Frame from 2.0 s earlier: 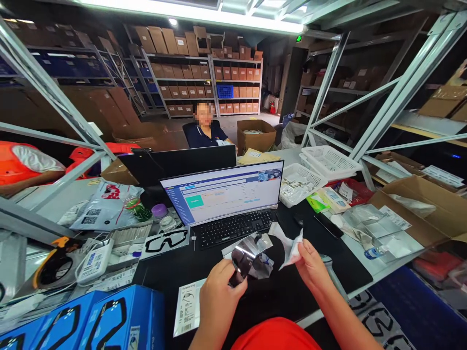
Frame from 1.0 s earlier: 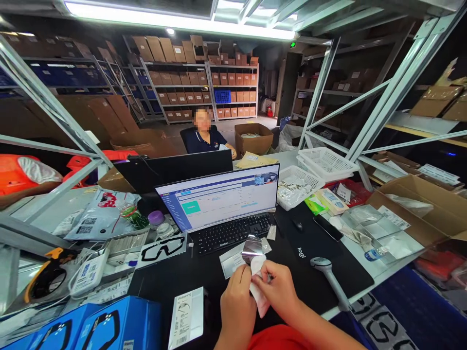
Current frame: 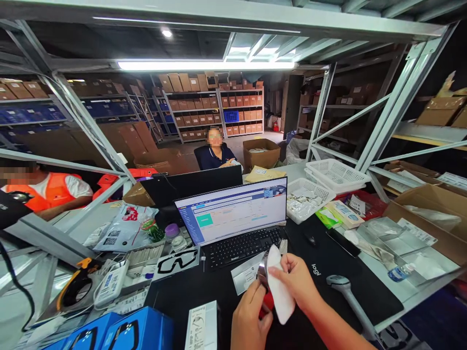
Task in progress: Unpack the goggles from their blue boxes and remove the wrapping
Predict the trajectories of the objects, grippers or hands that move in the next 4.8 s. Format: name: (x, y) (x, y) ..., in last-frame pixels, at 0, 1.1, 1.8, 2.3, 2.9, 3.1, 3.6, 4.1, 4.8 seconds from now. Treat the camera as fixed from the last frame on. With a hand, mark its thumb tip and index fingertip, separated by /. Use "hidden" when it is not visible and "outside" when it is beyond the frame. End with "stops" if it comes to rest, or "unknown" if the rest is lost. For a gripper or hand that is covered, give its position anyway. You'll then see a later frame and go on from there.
tinted mirrored goggle lens: (264, 278) (260, 271) (262, 277) (260, 279) (260, 278) (257, 275) (259, 279) (250, 268) (264, 298)
white cleaning cloth: (279, 285) (269, 294) (271, 282) (268, 284) (270, 274) (267, 278) (271, 268) (264, 295) (278, 294)
left hand: (259, 314)/(268, 286) (259, 298)/(264, 282) (264, 303)/(266, 289) (261, 301)/(263, 289) (261, 302)/(263, 291) (261, 298)/(262, 285) (259, 301)/(265, 291) (261, 294)/(259, 280) (257, 298)/(263, 297)
right hand: (268, 271)/(286, 276) (260, 291)/(280, 300) (268, 270)/(287, 283) (264, 270)/(284, 281) (266, 260)/(284, 272) (266, 263)/(281, 282) (270, 252)/(285, 268) (258, 287)/(277, 303) (272, 293)/(295, 295)

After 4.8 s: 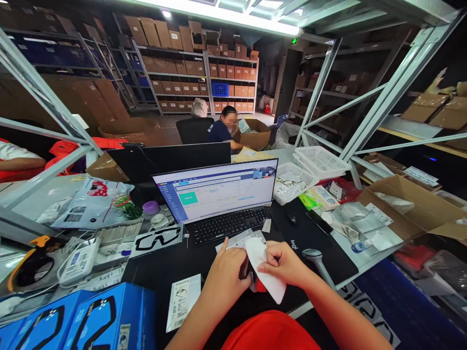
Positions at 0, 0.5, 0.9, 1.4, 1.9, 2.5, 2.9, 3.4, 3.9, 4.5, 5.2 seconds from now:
tinted mirrored goggle lens: (249, 271) (249, 277) (246, 278) (244, 277) (248, 257) (249, 255) (248, 255) (247, 256) (243, 255) (243, 252) (246, 251)
white cleaning cloth: (263, 267) (262, 277) (262, 285) (261, 282) (277, 231) (262, 263) (259, 258) (258, 260) (255, 260) (256, 249) (255, 262)
left hand: (242, 271)/(248, 270) (248, 275)/(245, 282) (254, 277)/(252, 282) (253, 277)/(251, 281) (236, 265)/(238, 260) (243, 261)/(243, 257) (249, 262)/(243, 260) (249, 267)/(247, 266) (245, 264)/(244, 263) (249, 265)/(248, 255) (247, 270)/(245, 261)
right hand: (257, 266)/(279, 268) (261, 286)/(277, 269) (251, 286)/(269, 273) (254, 288)/(267, 274) (287, 228)/(289, 239) (273, 263)/(268, 268) (253, 262)/(271, 267) (254, 252)/(275, 258) (252, 255)/(270, 261) (255, 239)/(272, 250) (246, 267)/(270, 274)

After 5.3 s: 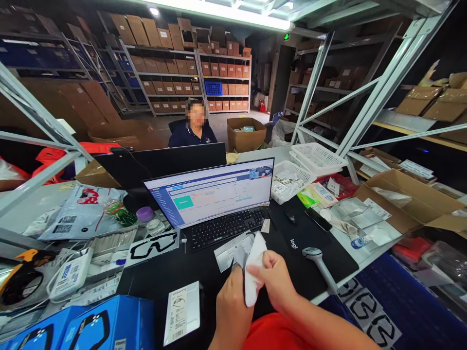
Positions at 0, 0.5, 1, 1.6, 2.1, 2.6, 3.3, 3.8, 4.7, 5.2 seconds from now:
tinted mirrored goggle lens: (242, 257) (240, 259) (238, 263) (241, 267) (245, 265) (251, 273) (260, 284) (249, 290) (250, 299) (249, 291)
white cleaning cloth: (254, 267) (252, 271) (252, 272) (255, 266) (258, 265) (310, 258) (278, 275) (263, 295) (264, 292) (264, 288)
left hand: (248, 279)/(245, 268) (246, 280)/(245, 272) (244, 281)/(247, 283) (249, 276)/(250, 273) (246, 280)/(248, 272) (235, 275)/(246, 263) (240, 280)/(253, 263) (249, 283)/(249, 291) (240, 283)/(241, 290) (240, 283)/(239, 290)
right hand: (249, 266)/(272, 269) (246, 272)/(269, 273) (242, 278)/(268, 281) (249, 260)/(272, 263) (254, 260)/(275, 265) (314, 262)/(332, 281) (277, 290)/(302, 290) (253, 281)/(275, 279) (260, 300)/(283, 285) (256, 293)/(279, 278)

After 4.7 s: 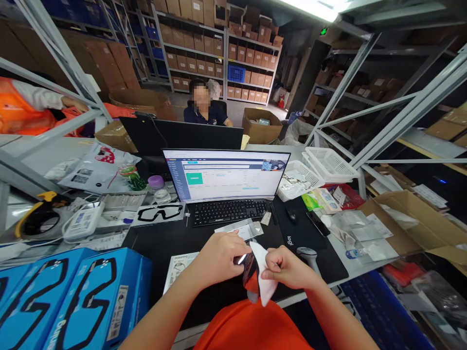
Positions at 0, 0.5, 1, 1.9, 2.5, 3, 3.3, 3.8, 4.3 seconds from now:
tinted mirrored goggle lens: (250, 275) (251, 269) (250, 271) (252, 273) (255, 251) (254, 249) stops
white cleaning cloth: (264, 272) (265, 268) (265, 271) (259, 264) (296, 258) (281, 268) (276, 269) (268, 257) (269, 244)
left hand: (242, 260)/(243, 266) (242, 259)/(242, 266) (240, 263)/(243, 267) (238, 261)/(246, 261) (237, 249)/(244, 243) (237, 248)/(239, 241) (241, 248)/(242, 242) (251, 253)/(247, 247) (251, 250)/(252, 243)
right hand: (260, 278)/(282, 270) (258, 271)/(280, 263) (257, 274)/(280, 265) (261, 283)/(281, 268) (319, 255)/(313, 266) (304, 265)/(293, 271) (297, 265)/(290, 275) (265, 260)/(279, 272) (272, 230)/(280, 245)

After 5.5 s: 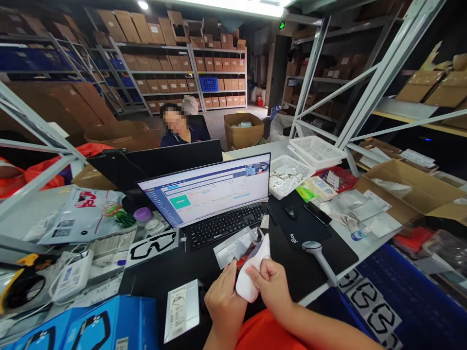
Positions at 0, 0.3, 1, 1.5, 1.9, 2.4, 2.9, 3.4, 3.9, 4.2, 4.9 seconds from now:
tinted mirrored goggle lens: (246, 257) (240, 262) (242, 258) (240, 264) (248, 254) (246, 263) (242, 262) (250, 270) (251, 277) (255, 285) (248, 282)
white cleaning cloth: (252, 269) (253, 261) (248, 273) (253, 265) (251, 268) (252, 278) (281, 245) (310, 249) (310, 254) (291, 263) (262, 296)
left hand: (240, 270)/(237, 262) (235, 270)/(233, 263) (240, 274)/(231, 268) (244, 272)/(240, 265) (244, 270)/(239, 263) (235, 274)/(235, 263) (228, 266)/(231, 254) (232, 271)/(241, 256) (234, 276)/(243, 263) (232, 288)/(252, 269) (250, 285)/(256, 290)
right hand: (247, 266)/(270, 281) (256, 249)/(270, 268) (246, 265)/(267, 280) (250, 260)/(271, 267) (248, 266)/(267, 281) (250, 272)/(268, 292) (286, 236)/(301, 247) (317, 260)/(341, 274) (316, 277)/(344, 288) (289, 292)/(322, 295) (255, 294)/(277, 290)

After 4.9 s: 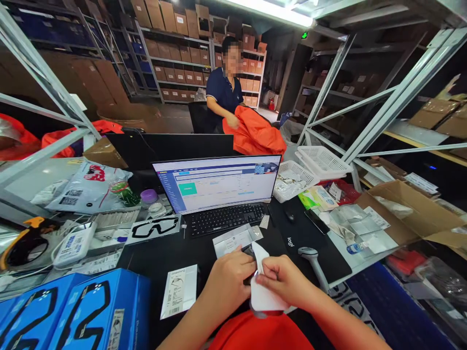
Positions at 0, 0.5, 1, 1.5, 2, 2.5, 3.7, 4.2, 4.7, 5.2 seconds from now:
tinted mirrored goggle lens: (251, 270) (261, 284) (250, 262) (252, 263) (252, 259) (252, 265) (245, 266) (249, 272) (249, 269) (251, 275)
white cleaning cloth: (264, 285) (277, 281) (267, 275) (265, 276) (262, 288) (276, 271) (256, 290) (268, 275) (274, 270) (279, 259)
left hand: (253, 274)/(258, 279) (245, 271)/(259, 261) (240, 304)/(240, 264) (253, 287)/(244, 260) (246, 284)/(250, 261) (243, 311)/(258, 271) (248, 300)/(247, 269) (252, 323)/(258, 286) (250, 323)/(261, 290) (246, 315)/(251, 282)
right hand: (257, 282)/(278, 282) (275, 295)/(300, 284) (262, 284)/(288, 294) (258, 288)/(282, 300) (253, 294)/(278, 307) (269, 265)/(287, 263) (251, 299)/(275, 310) (266, 267)/(286, 274) (266, 264)/(289, 267) (285, 249)/(287, 257)

